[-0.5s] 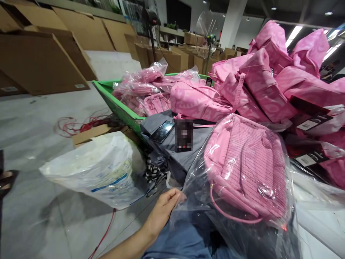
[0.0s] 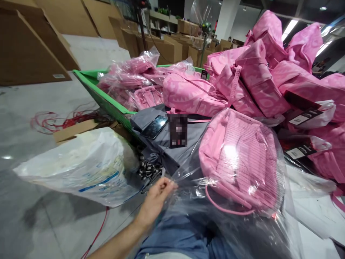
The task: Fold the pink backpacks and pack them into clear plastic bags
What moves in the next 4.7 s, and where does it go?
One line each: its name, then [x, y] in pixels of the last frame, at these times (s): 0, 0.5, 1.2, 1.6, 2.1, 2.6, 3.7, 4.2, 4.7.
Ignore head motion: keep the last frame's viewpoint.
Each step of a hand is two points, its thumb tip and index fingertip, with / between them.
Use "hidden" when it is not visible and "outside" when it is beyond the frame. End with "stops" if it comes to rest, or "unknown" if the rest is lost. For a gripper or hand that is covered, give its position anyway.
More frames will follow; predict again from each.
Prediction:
pink backpack in clear plastic bag: [240, 164] [231, 164] [235, 164] [234, 166] [237, 166] [238, 167] [234, 161] [232, 159] [240, 165]
left hand: [177, 182]/[173, 189] [170, 179]/[168, 171] [174, 166]/[180, 165] [181, 162]/[176, 173] [232, 210]/[223, 187] [220, 191]/[221, 192] [227, 189]/[219, 185] [225, 186]/[217, 183] [230, 183]/[221, 188]

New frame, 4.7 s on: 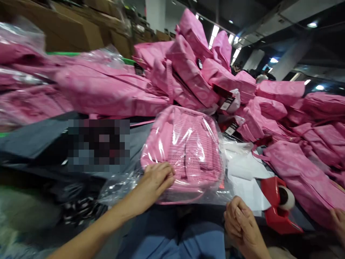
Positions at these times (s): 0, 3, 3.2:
left hand: [175, 175]/[169, 184] [150, 172]/[150, 175] [150, 171]/[151, 174]

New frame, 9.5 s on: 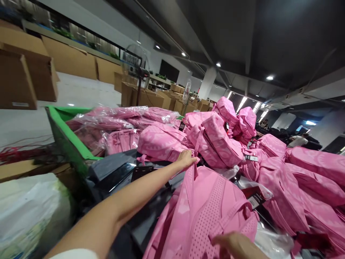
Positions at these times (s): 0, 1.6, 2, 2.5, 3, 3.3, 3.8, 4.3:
pink patterned backpack: [205, 219] [200, 207] [201, 214] [205, 209] [208, 233] [208, 228] [207, 228] [202, 227]
right hand: [216, 239]/[209, 230] [191, 177]/[196, 185] [195, 181]/[197, 189] [197, 172]/[196, 174] unknown

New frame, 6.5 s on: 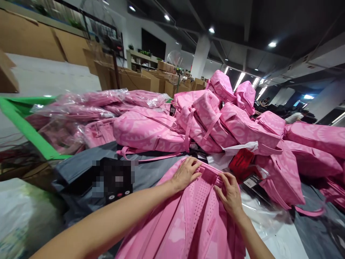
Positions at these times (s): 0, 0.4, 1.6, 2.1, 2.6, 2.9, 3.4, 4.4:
pink patterned backpack: [191, 219] [185, 234] [191, 222] [189, 213] [191, 215] [187, 214] [193, 215] [195, 214]
left hand: [200, 174]/[203, 167] [197, 180]/[196, 181] [211, 197]/[215, 183] [210, 185]/[212, 174] [209, 189]/[212, 179] [208, 193]/[212, 181] [209, 190]/[212, 178] [210, 182]/[213, 172]
right hand: [216, 185]/[218, 174] [213, 192]/[212, 187] [222, 186]/[220, 178] [218, 173]/[219, 169] [218, 178]/[222, 173] [217, 181]/[221, 178] [221, 177]/[221, 173] [216, 180]/[214, 176]

